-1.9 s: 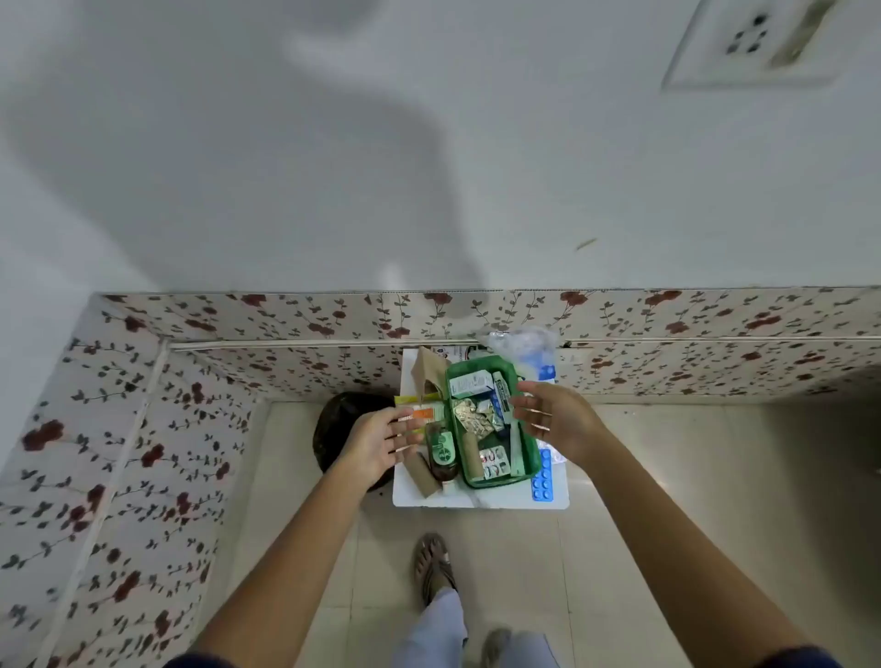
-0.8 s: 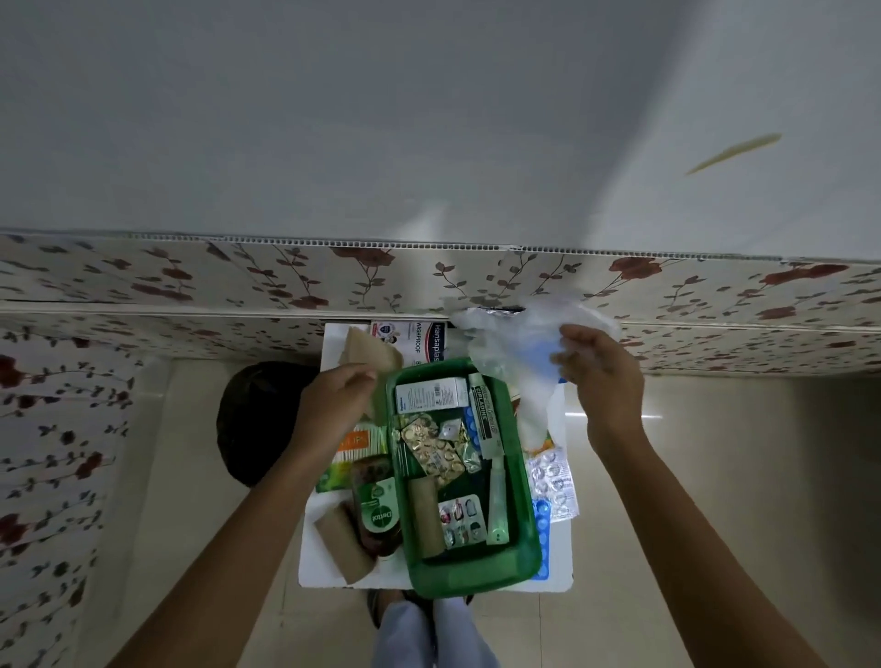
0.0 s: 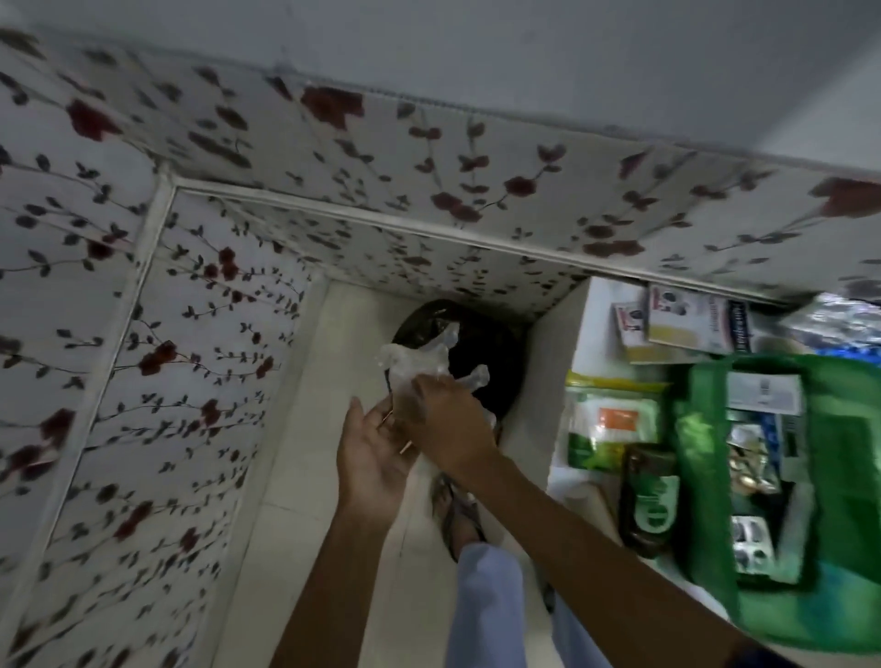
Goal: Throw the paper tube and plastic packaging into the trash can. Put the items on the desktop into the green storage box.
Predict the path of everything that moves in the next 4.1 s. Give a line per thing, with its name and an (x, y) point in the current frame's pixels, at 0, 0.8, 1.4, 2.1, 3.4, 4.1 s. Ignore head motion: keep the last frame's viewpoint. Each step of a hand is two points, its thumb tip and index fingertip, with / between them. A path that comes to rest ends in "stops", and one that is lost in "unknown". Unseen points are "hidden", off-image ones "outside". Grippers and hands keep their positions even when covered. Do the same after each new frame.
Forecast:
clear plastic packaging: (429, 365) (437, 368) (544, 420) hidden hidden hidden
brown bandage roll: (592, 507) (592, 507) (592, 507) (587, 528) (845, 560) (790, 565)
blue pill blister pack: hidden hidden hidden (816, 578) (796, 544) (796, 544)
silver-backed blue blister pack: (875, 534) (875, 534) (875, 534) (875, 534) outside outside
left hand: (361, 395)/(409, 391) (390, 391)/(402, 387) (612, 501)/(625, 490) (621, 530)/(565, 505) (866, 549)/(831, 495) (652, 489)/(651, 459)
right hand: (400, 403)/(416, 401) (447, 387)/(444, 377) outside (810, 599)/(845, 589) outside outside

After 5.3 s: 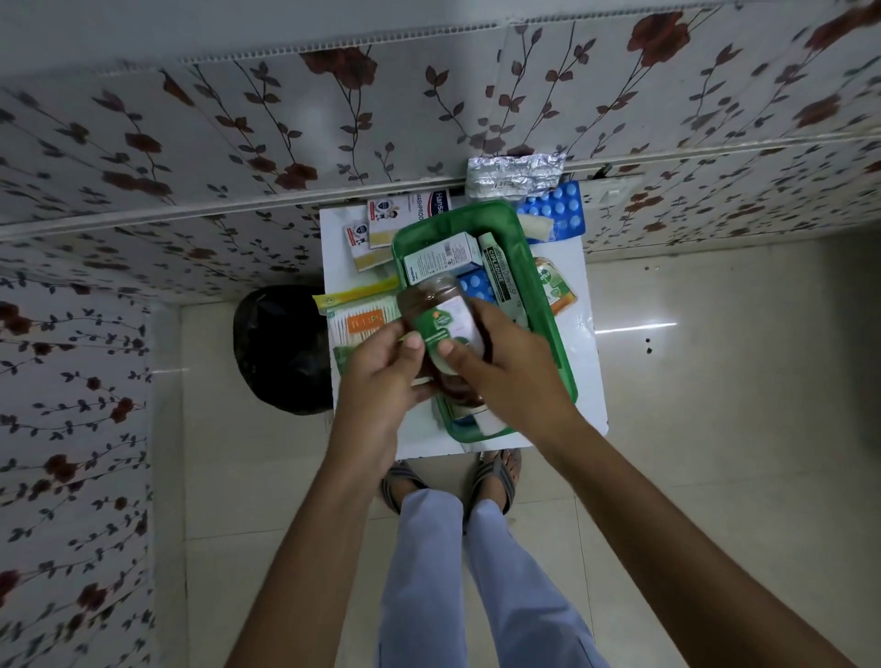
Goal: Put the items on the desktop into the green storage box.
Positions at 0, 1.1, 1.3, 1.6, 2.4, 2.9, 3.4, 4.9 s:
brown Dettol bottle: (449, 335) (511, 292) (511, 292) (511, 292) (511, 292) (511, 292) (511, 292) hidden
cotton swab packet: (363, 322) (366, 327) (361, 327) (380, 272) (481, 310) (477, 313) (468, 340) (468, 340)
small Dettol sanitizer bottle: (552, 284) (545, 269) (574, 247) (583, 251) (552, 307) (516, 352) (504, 357) (504, 357)
medicated plaster packets: (396, 220) (396, 220) (396, 220) (396, 220) (396, 220) (396, 220) (403, 209) (309, 236)
white gauze roll: (535, 227) (535, 227) (535, 227) (535, 227) (535, 227) (535, 227) (535, 212) (499, 258)
left hand: (423, 334)/(438, 317) (378, 335)/(357, 333) (368, 327)/(339, 331) (372, 273)/(347, 231) (450, 286)/(464, 267) (446, 321)/(460, 268) (368, 252)/(381, 221) (299, 261)/(305, 243)
right hand: (434, 335)/(444, 302) (546, 283)/(563, 276) (567, 269)/(594, 263) (564, 267)/(589, 253) (535, 324)/(554, 283) (520, 367)/(516, 325) (570, 216)/(554, 201) (514, 291)/(524, 276)

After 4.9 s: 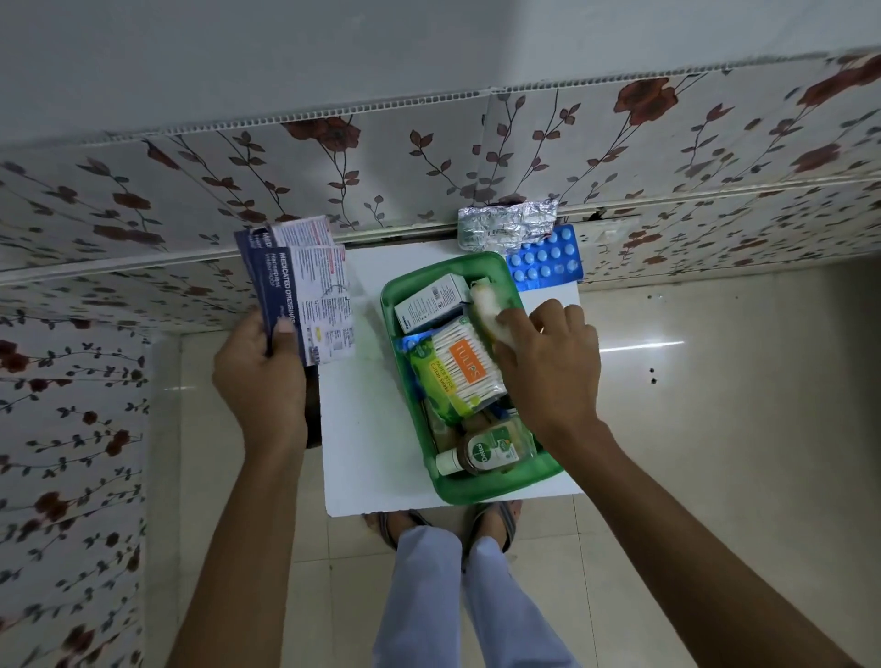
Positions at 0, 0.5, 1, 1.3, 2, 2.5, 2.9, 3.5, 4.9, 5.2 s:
medicated plaster packets: (297, 289) (455, 351) (439, 344) (433, 343) stops
white gauze roll: (490, 309) (487, 303) (483, 296) (483, 296) (483, 325) stops
blue pill blister pack: (544, 258) (544, 258) (544, 258) (544, 258) (544, 258) (544, 261) (585, 296) (415, 367) (437, 435) (437, 435)
silver foil pill strips: (507, 226) (507, 226) (507, 226) (507, 226) (507, 226) (507, 226) (507, 226) (502, 249) (422, 324) (417, 318)
green storage box: (472, 377) (472, 377) (472, 377) (472, 377) (451, 371) stops
left hand: (284, 320)/(291, 300) (421, 357)/(436, 349) (386, 353)/(376, 338) (403, 358)/(403, 336) (373, 342)/(373, 332) (373, 312)/(362, 272) (371, 317)/(366, 280) (392, 335)/(384, 327) (374, 360)/(361, 323) (378, 356)/(382, 336)
right hand: (505, 345)/(516, 328) (478, 326)/(478, 295) (462, 316)/(468, 318) (453, 328)/(462, 288) (497, 307)/(492, 272) (557, 280)/(584, 272) (633, 311)/(627, 312) (523, 262)/(520, 232) (446, 320)/(451, 268) (437, 382)/(430, 340)

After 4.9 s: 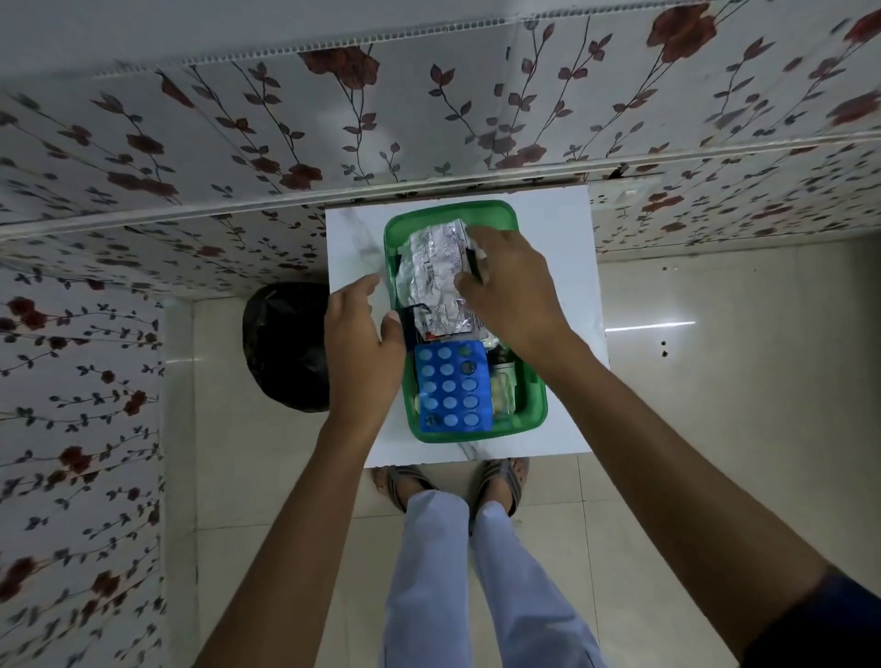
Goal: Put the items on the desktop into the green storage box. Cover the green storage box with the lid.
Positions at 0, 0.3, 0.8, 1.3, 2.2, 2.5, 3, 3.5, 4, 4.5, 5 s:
medicated plaster packets: (410, 324) (410, 324) (410, 324) (362, 338) hidden hidden hidden hidden hidden hidden hidden
white gauze roll: (498, 272) (498, 272) (498, 272) (444, 288) hidden hidden hidden hidden hidden hidden hidden
blue pill blister pack: (453, 386) (453, 386) (453, 386) (416, 395) (422, 384) (422, 384) hidden hidden hidden hidden hidden
silver foil pill strips: (438, 275) (432, 271) (443, 281) (392, 291) (395, 285) hidden hidden hidden hidden hidden hidden
green storage box: (464, 321) (464, 321) (465, 321) (419, 330) (454, 318) stops
green lid with yellow label: hidden hidden hidden (493, 307) (483, 289) (472, 299) (449, 315) (458, 318) (463, 317) (460, 315) (459, 310)
left hand: (389, 310)/(376, 274) (393, 308)/(396, 289) (402, 340)/(417, 334) (356, 360)/(374, 345) (403, 323)/(401, 304) (391, 288)/(403, 275) (405, 296)/(408, 283) (394, 254)/(384, 229) (395, 236)/(400, 221) (423, 292)/(418, 283) (433, 370)/(421, 343)
right hand: (462, 271)/(468, 218) (451, 336)/(444, 294) (550, 327)/(552, 306) (512, 351)/(515, 329) (443, 359)/(480, 305) (497, 280)/(541, 222) (478, 330)/(525, 286) (486, 230)/(512, 211) (478, 188)/(487, 182) (495, 281)/(506, 269) (512, 345)/(523, 318)

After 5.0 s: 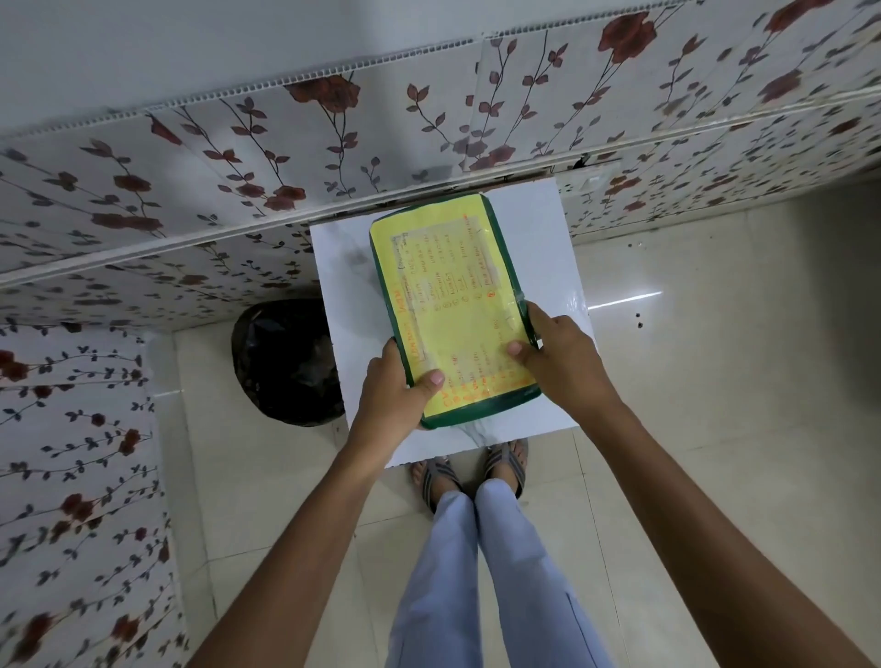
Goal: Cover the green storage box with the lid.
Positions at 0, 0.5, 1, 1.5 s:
green storage box: (456, 314) (458, 312) (469, 316) (475, 317)
green lid with yellow label: (454, 309) (456, 306) (468, 309) (474, 310)
left hand: (438, 367)/(422, 343) (444, 398)/(415, 348) (438, 402)/(417, 342) (458, 404)/(428, 348)
right hand: (508, 334)/(514, 308) (511, 380)/(527, 314) (521, 389)/(533, 331) (537, 385)/(547, 327)

